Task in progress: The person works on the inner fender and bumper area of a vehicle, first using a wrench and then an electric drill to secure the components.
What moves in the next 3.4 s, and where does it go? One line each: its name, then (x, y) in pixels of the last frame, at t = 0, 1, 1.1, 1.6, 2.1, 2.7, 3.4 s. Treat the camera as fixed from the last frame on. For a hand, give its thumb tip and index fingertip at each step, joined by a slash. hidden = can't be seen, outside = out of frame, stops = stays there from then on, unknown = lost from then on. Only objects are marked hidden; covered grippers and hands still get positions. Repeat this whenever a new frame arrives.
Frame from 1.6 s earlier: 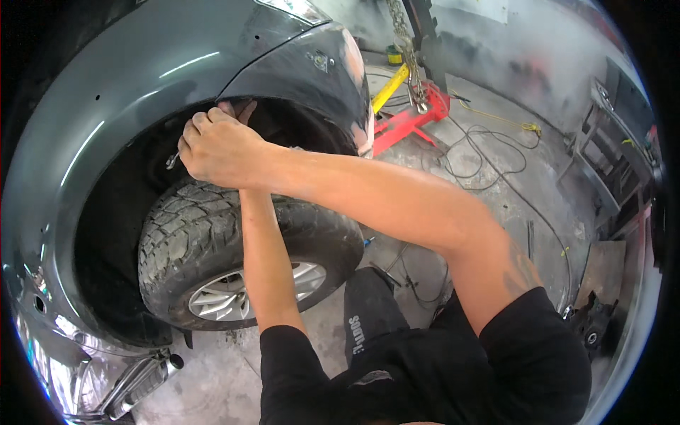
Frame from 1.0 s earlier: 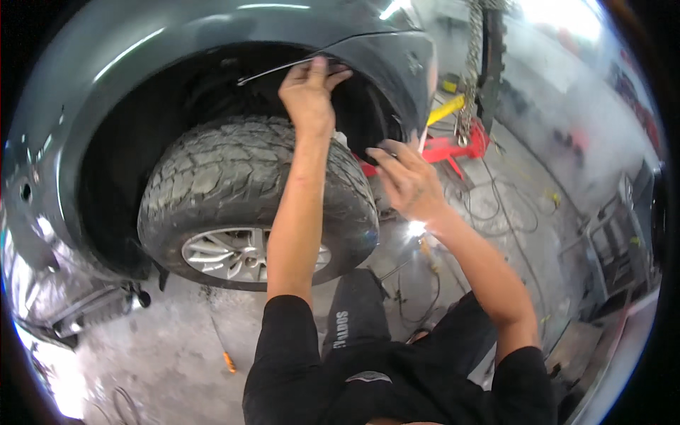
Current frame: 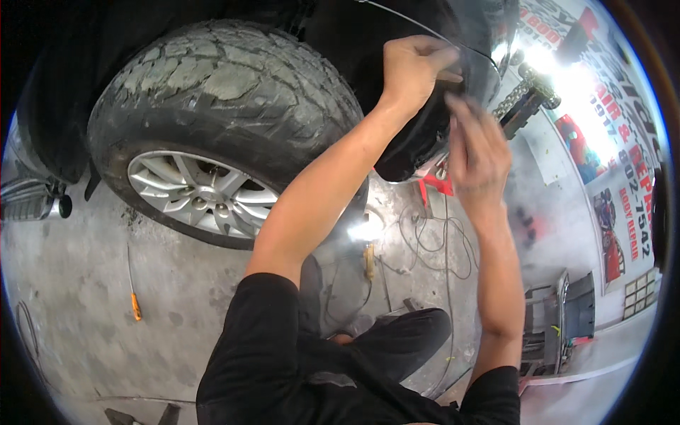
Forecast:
silver combination wrench: (409, 20) (453, 88) (438, 85) outside (385, 4) (377, 17) (482, 116)
left hand: (452, 47)/(451, 50) (446, 63)/(451, 50) (444, 63)/(451, 54) (439, 61)/(434, 43) (423, 49)/(425, 41) (424, 50)/(426, 37) (404, 51)/(412, 49)
right hand: (453, 118)/(448, 91) (439, 93)/(441, 69) (429, 96)/(429, 70) (390, 26)/(391, 18) (376, 26)/(376, 27) (388, 39)/(386, 26) (452, 129)/(456, 117)

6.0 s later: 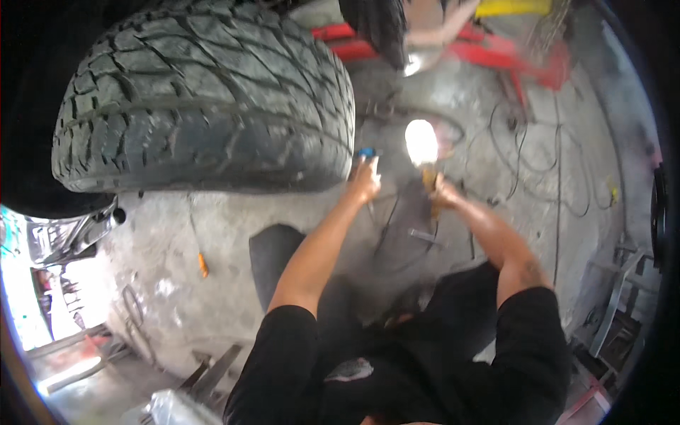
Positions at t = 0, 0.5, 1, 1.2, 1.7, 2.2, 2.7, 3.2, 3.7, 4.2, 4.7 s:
caged work light with yellow handle: (425, 159) (424, 174) (472, 90) (488, 95) (486, 98) (410, 104) (416, 195) (312, 208) stops
stubby blue screwdriver: (367, 155) (396, 158) (451, 165) (405, 106) outside outside outside outside outside outside outside
left hand: (374, 178)/(371, 158) (380, 169)/(376, 156) (444, 168)/(445, 151) (415, 112)/(407, 88) outside outside outside outside outside outside outside
right hand: (422, 197)/(431, 178) (463, 249)/(471, 222) (539, 287)/(599, 241) (556, 303)/(616, 254) (562, 326)/(627, 296) (556, 303)/(611, 265) (456, 234)/(476, 214) (459, 161)/(475, 146) unknown

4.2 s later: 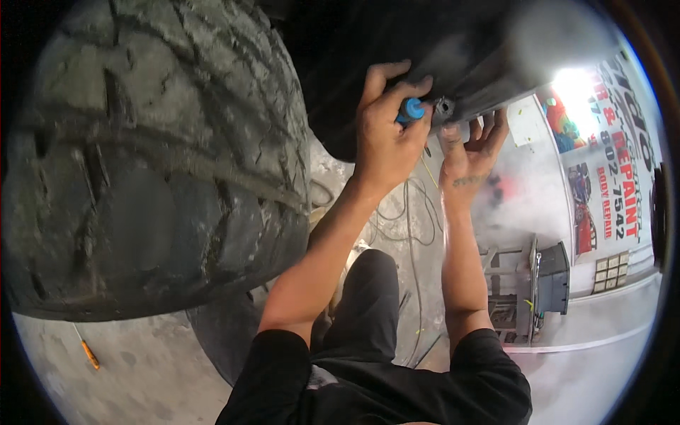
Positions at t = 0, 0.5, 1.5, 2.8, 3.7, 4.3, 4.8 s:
stubby blue screwdriver: (412, 109) (416, 126) (422, 131) (416, 129) (416, 123) (413, 118) (420, 96)
black plastic fender liner: (414, 58) (414, 58) (414, 58) (414, 58) (392, 90) (408, 84) (453, 71)
left hand: (427, 109)/(429, 88) (421, 134)/(410, 115) (416, 106)/(423, 121) (430, 126)/(425, 119) (421, 125)/(419, 107) (425, 121)/(420, 105) (453, 95)/(433, 64)
right hand: (442, 120)/(501, 95) (446, 117)/(502, 93) (442, 120)/(500, 93) (428, 117)/(499, 91) (435, 128)/(506, 91) (429, 127)/(507, 98) (423, 129)/(505, 100)

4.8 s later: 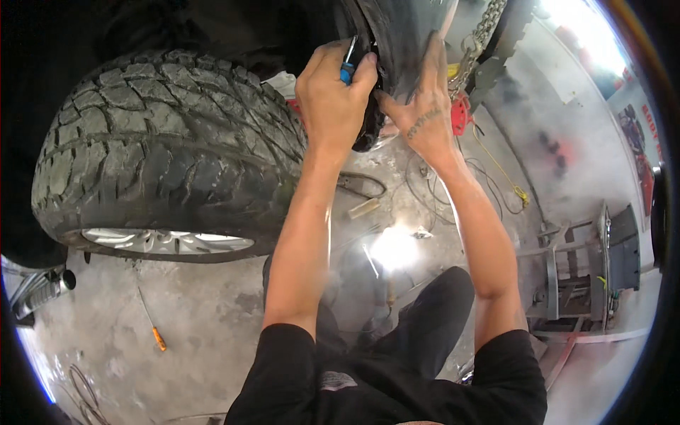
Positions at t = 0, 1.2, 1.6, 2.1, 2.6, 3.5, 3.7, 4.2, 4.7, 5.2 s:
stubby blue screwdriver: (347, 67) (328, 66) (339, 62) (348, 59) (326, 51) (344, 65) (328, 62) (337, 72) (343, 71) (342, 75)
black plastic fender liner: (345, 37) (348, 66) (353, 79) (358, 82) (347, 73) (341, 49) (336, 46) (331, 53) (339, 52) (338, 52)
left hand: (371, 53)/(349, 38) (363, 53)/(342, 41) (356, 55)/(347, 48) (365, 53)/(357, 52) (345, 47)/(337, 48) (359, 59)/(346, 58) (347, 55)/(338, 60) (357, 76)/(337, 63) (355, 75)/(346, 72) (354, 74)/(344, 75)
right hand: (384, 93)/(441, 33) (379, 96)/(436, 43) (383, 94)/(437, 47) (383, 130)/(395, 94) (335, 146)/(371, 103) (343, 148)/(367, 100) (333, 153)/(356, 98) (325, 156)/(338, 108) (334, 169)/(356, 128) (351, 146)/(367, 103)

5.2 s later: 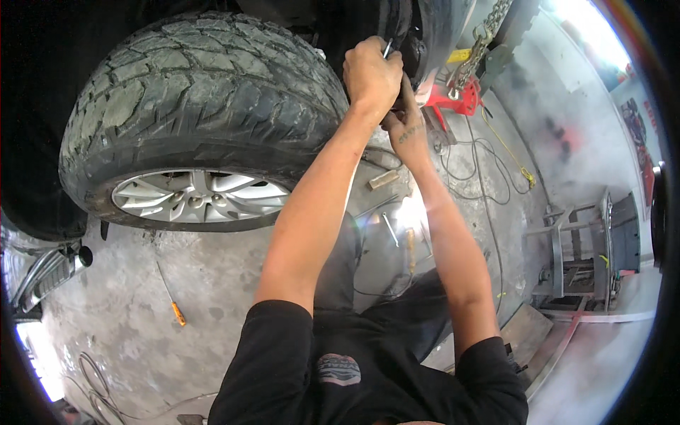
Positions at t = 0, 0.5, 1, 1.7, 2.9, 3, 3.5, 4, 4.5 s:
stubby blue screwdriver: (386, 51) (387, 50) (387, 49) (372, 48) hidden hidden hidden hidden hidden
black plastic fender liner: (382, 32) (386, 32) (384, 36) (371, 24) (354, 55) (355, 53) (358, 12) outside outside
left hand: (397, 51)/(386, 51) (397, 51)/(388, 51) (395, 53)/(387, 53) (380, 50)/(370, 43) (344, 31)/(356, 24) (343, 33)/(359, 25) (348, 41)/(371, 29) (361, 42)/(379, 31) (353, 47)/(364, 39)
right hand: (389, 111)/(402, 77) (379, 135)/(393, 98) (396, 139)/(403, 109) (361, 103)/(377, 60) (361, 96)/(377, 63) (362, 99)/(377, 64) (369, 105)/(383, 67) (380, 92)/(391, 56) (365, 96)/(366, 63)

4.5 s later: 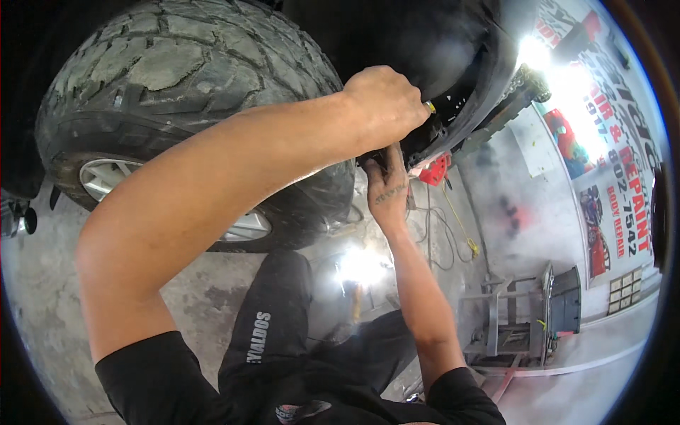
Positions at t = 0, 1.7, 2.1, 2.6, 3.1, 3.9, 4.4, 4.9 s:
caged work light with yellow handle: (360, 279) (360, 279) (360, 279) (360, 279) (360, 279) (360, 279) (359, 281) (382, 234)
black plastic fender liner: (414, 69) (390, 149) (386, 148) (388, 146) (385, 147) (395, 146) (407, 158) (403, 137)
left hand: (394, 115)/(403, 109) (401, 112)/(402, 110) (406, 111)/(408, 110) (404, 113)/(406, 109) (400, 110)/(403, 107) (393, 110)/(410, 100) (403, 105)/(420, 95) (387, 108)/(403, 102)
right hand: (375, 158)/(387, 128) (380, 198)/(401, 176) (377, 197)/(400, 175) (381, 196)/(398, 172) (388, 224)/(397, 205) (386, 252)/(391, 245) (345, 298)/(350, 295) (384, 280)/(381, 269)

